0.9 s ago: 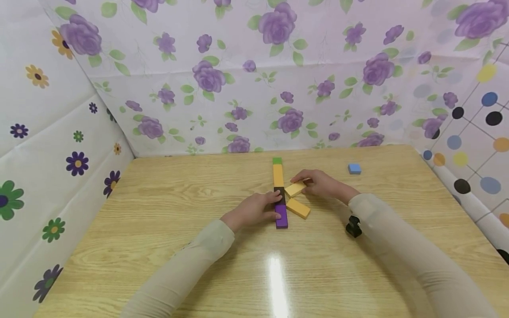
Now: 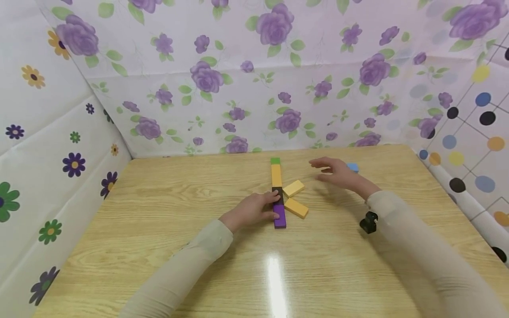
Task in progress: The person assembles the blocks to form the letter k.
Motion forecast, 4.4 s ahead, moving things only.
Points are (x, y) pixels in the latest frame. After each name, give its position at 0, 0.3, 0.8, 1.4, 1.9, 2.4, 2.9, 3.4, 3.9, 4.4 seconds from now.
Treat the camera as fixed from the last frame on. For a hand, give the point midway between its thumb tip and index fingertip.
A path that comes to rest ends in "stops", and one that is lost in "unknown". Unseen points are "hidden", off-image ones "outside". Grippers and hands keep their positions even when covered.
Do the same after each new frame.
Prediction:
small blue block: (353, 167) (353, 167) (353, 167) (351, 168) (350, 168) (348, 170) (343, 168) (336, 167) (322, 167) (313, 171)
right hand: (308, 169) (321, 165) (340, 162) (348, 166) (346, 168) (345, 168) (339, 167) (334, 166) (320, 166) (310, 169)

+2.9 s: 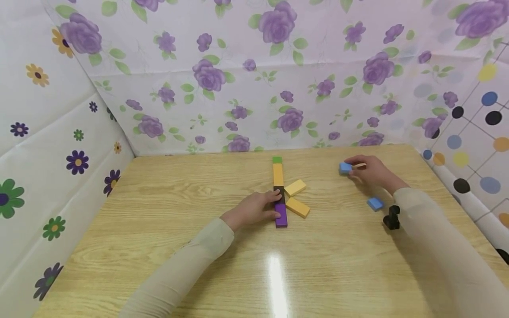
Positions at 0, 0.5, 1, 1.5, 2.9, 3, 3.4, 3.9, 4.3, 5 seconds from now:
small blue block: (345, 168) (339, 167) (324, 166) (315, 170) (307, 179) stops
right hand: (342, 166) (336, 165) (322, 165) (312, 168) (305, 178) (305, 178) (304, 178) (304, 179) (307, 174) (334, 172)

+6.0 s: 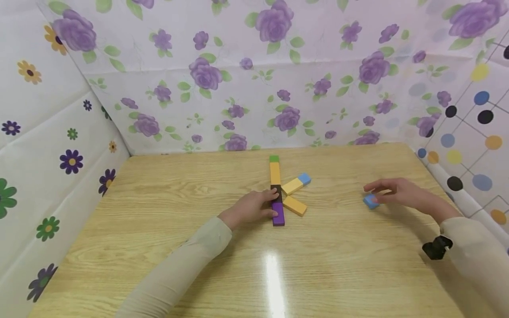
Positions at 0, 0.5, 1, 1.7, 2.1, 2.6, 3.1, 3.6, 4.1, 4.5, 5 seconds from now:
small blue block: (371, 201) (371, 201) (370, 200) (355, 195) (344, 194) (331, 200) (322, 205) (316, 211) (314, 213) stops
right hand: (362, 192) (364, 199) (363, 198) (350, 193) (338, 192) (326, 198) (317, 203) (311, 208) (310, 213) stops

